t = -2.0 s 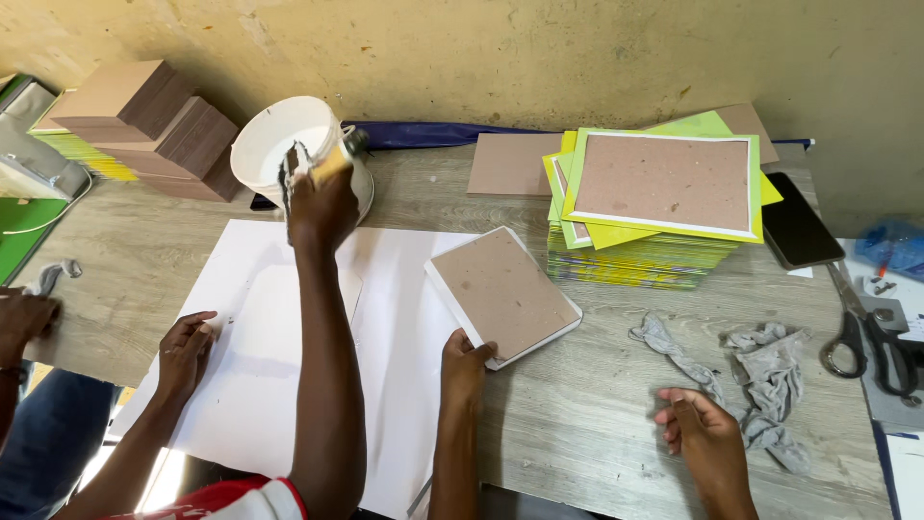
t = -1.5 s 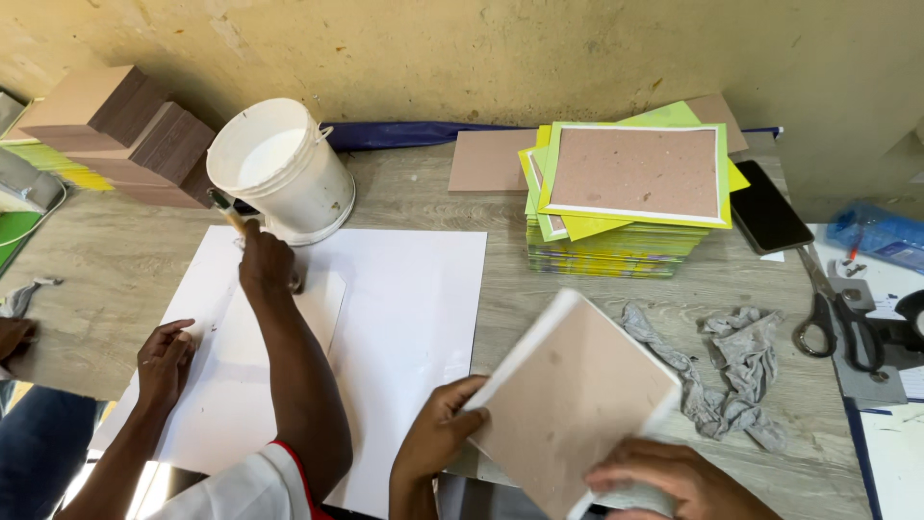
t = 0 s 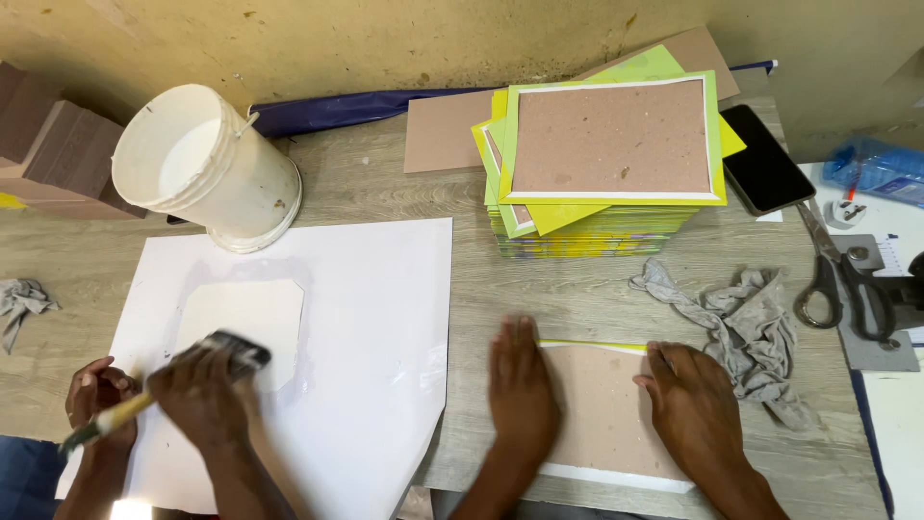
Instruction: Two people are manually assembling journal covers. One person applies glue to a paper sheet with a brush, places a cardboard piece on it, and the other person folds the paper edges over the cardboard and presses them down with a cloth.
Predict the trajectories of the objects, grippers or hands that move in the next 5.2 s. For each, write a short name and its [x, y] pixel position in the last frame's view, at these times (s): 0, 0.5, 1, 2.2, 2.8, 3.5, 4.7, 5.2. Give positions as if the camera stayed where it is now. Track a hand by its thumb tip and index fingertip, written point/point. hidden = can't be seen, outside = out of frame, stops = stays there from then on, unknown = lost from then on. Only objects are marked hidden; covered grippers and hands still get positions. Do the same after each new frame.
cardboard cover with green-yellow paper edging: [601, 413] [606, 414] [602, 440] [579, 433] [579, 443] [593, 449] [573, 429] [567, 461]
crumpled grey cloth: [744, 332] [744, 332] [744, 332] [659, 344] [624, 343] [672, 334] [672, 334] [735, 273]
left hand: [534, 386]/[533, 337] [569, 387]/[592, 350] [589, 423]/[613, 391] [578, 405]/[564, 362] [574, 401]/[560, 388] [571, 518]/outside [554, 489]/[548, 454] [511, 492]/[532, 446]
right hand: [641, 389]/[654, 354] [641, 401]/[640, 360] [730, 395]/[741, 365] [673, 417]/[656, 407] [670, 414]/[666, 421] [730, 371]/[694, 380] [697, 384]/[656, 402] [650, 323]/[671, 290]

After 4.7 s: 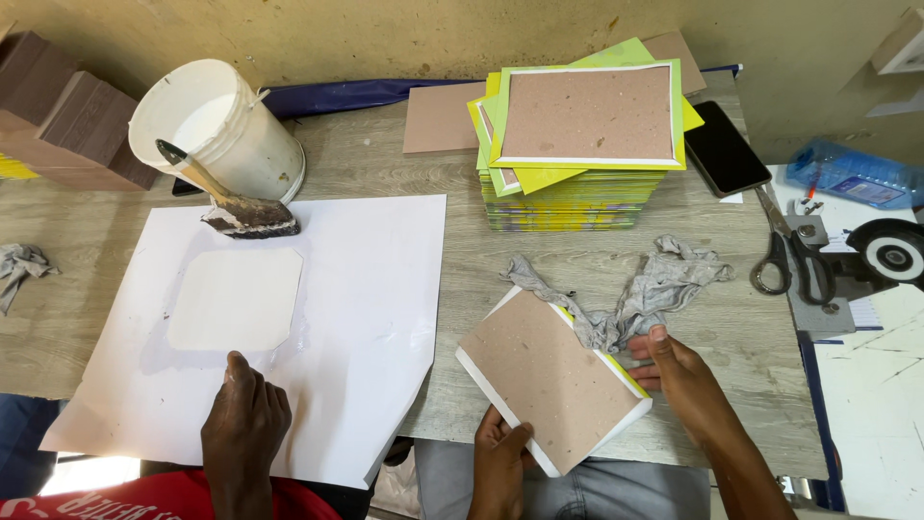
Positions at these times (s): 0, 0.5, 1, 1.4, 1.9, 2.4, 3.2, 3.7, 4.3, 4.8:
cardboard cover with green-yellow paper edging: [552, 378] [546, 398] [565, 418] [586, 404] [585, 344] [583, 354] stops
crumpled grey cloth: [647, 293] [700, 242] [711, 232] [711, 232] [711, 232] [690, 230] [687, 239] [689, 239] [675, 231] [659, 244]
left hand: [532, 435]/[528, 406] [492, 430]/[514, 391] [528, 371]/[548, 359] [524, 367]/[541, 348] [519, 309]/[535, 287] [578, 348]/[596, 313] [576, 345]/[582, 302] [577, 344]/[575, 302] [567, 342]/[548, 322] [551, 329]/[541, 324]
right hand: [662, 332]/[627, 355] [624, 285]/[644, 259] [618, 389]/[616, 377] [648, 381]/[646, 365] [638, 327]/[638, 311] [573, 285]/[569, 288] [649, 314]/[649, 320] [623, 320]/[626, 317] [585, 302]/[581, 311] [665, 316]/[655, 333]

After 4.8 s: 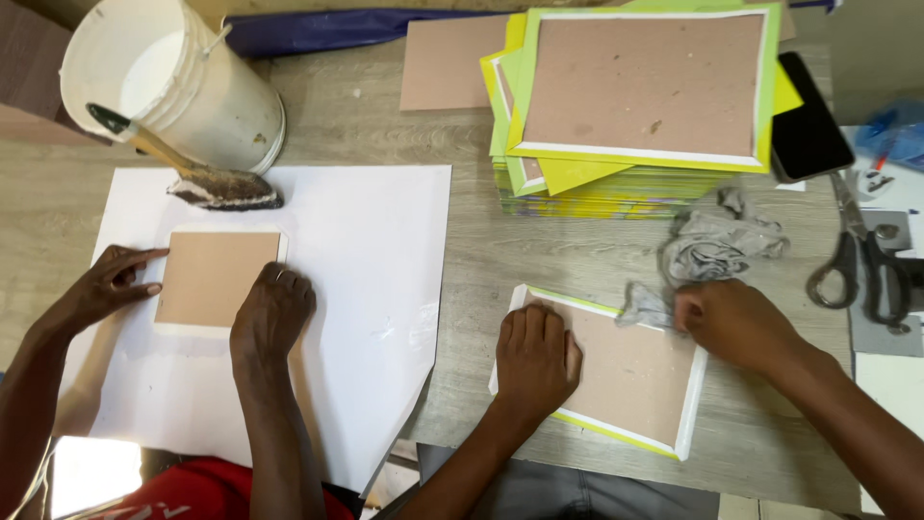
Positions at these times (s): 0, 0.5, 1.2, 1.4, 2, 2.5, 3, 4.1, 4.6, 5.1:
cardboard cover with green-yellow paper edging: [603, 371] [600, 374] [612, 442] [579, 459] [574, 465] [566, 465] [554, 464] [633, 454] outside outside
crumpled grey cloth: [707, 248] [767, 245] stops
left hand: [568, 340]/[558, 334] [565, 344]/[556, 337] [635, 423]/[629, 407] [646, 433]/[617, 447] [660, 427]/[631, 417] [649, 425]/[626, 429] [625, 400]/[613, 416] [539, 342]/[505, 390] [644, 488]/[642, 484] [619, 468]/[634, 472]
right hand: [700, 329]/[687, 346] [675, 344]/[677, 336] [672, 415]/[680, 423] [636, 434]/[650, 441] [658, 410]/[659, 437] [664, 416]/[666, 428] [631, 430]/[628, 402] [727, 416]/[735, 472] [655, 464]/[645, 470] [649, 465]/[635, 465]

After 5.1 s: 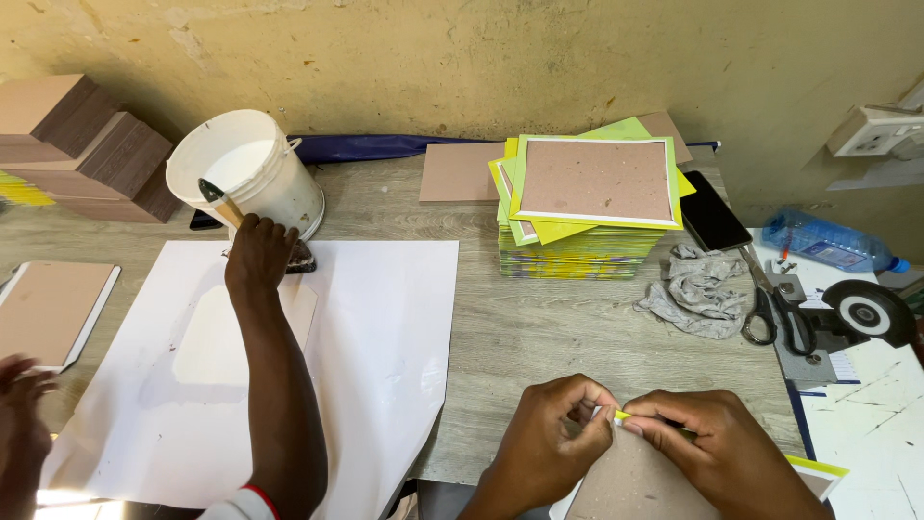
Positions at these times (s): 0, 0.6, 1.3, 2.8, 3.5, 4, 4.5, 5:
cardboard cover with green-yellow paper edging: [657, 488] [670, 482] [635, 407] [577, 410] [575, 409] [589, 413] [589, 407] [584, 412]
left hand: [607, 422]/[618, 426] [638, 424]/[630, 426] [508, 351]/[574, 365] [524, 332]/[538, 336] [536, 318]/[547, 322] [533, 335]/[545, 333] [583, 367]/[586, 338] [603, 364]/[605, 326]
right hand: [631, 431]/[622, 440] [648, 443]/[639, 432] [716, 347]/[705, 342] [624, 341]/[613, 342] [627, 346]/[616, 347] [631, 345]/[621, 345] [603, 366]/[616, 334] [597, 384]/[615, 350]

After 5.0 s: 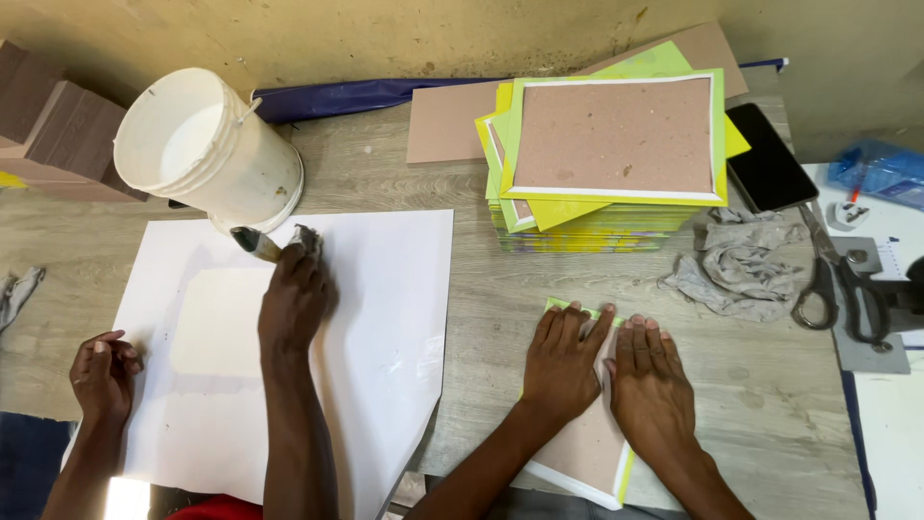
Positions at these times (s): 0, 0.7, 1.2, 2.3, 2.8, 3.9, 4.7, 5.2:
cardboard cover with green-yellow paper edging: [589, 407] [558, 414] [552, 417] [553, 416] [555, 414] [595, 470] [581, 502] outside
crumpled grey cloth: [739, 266] [612, 282] [591, 274] [597, 273] [753, 368] stops
left hand: [612, 359]/[615, 314] [562, 375]/[591, 365] [557, 373]/[583, 367] [564, 374]/[582, 371] [551, 365]/[556, 330] [559, 401]/[545, 429] [615, 491]/[616, 473] [616, 497]/[607, 492]
right hand: [607, 369]/[630, 332] [572, 321]/[577, 322] [572, 325]/[574, 326] [573, 322]/[576, 325] [711, 452]/[723, 417] [649, 451]/[704, 445] [621, 470]/[620, 460] [618, 485]/[614, 505]

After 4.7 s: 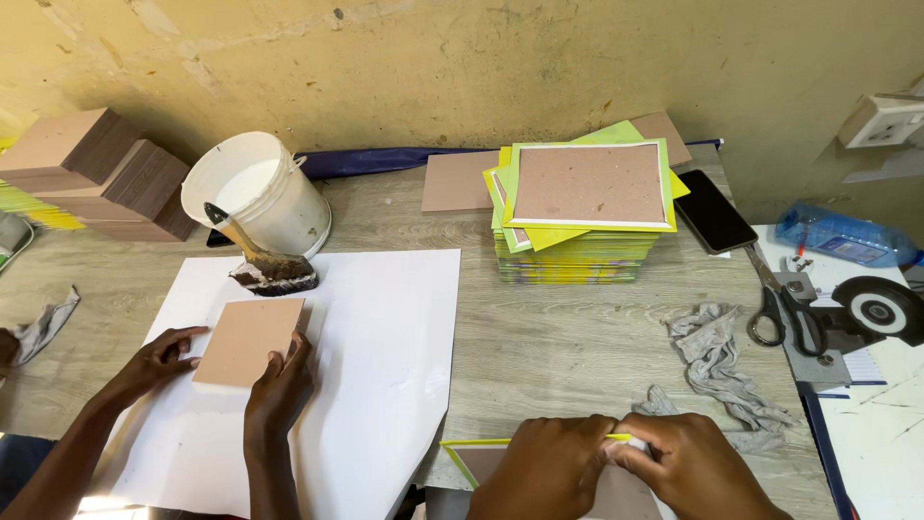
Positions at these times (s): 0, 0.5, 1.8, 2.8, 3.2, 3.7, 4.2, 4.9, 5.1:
cardboard cover with green-yellow paper edging: [577, 484] [579, 500] [582, 461] [615, 502] [633, 503] [642, 508] [638, 503] [580, 481] [584, 493]
left hand: [605, 462]/[605, 450] [606, 468]/[599, 471] [527, 396]/[509, 425] [608, 462]/[610, 463] [621, 451]/[624, 458] [635, 455]/[630, 471] [574, 430]/[602, 420] [529, 415]/[509, 446] [533, 431]/[514, 456]
right hand: [611, 457]/[610, 452] [607, 454]/[604, 470] unknown

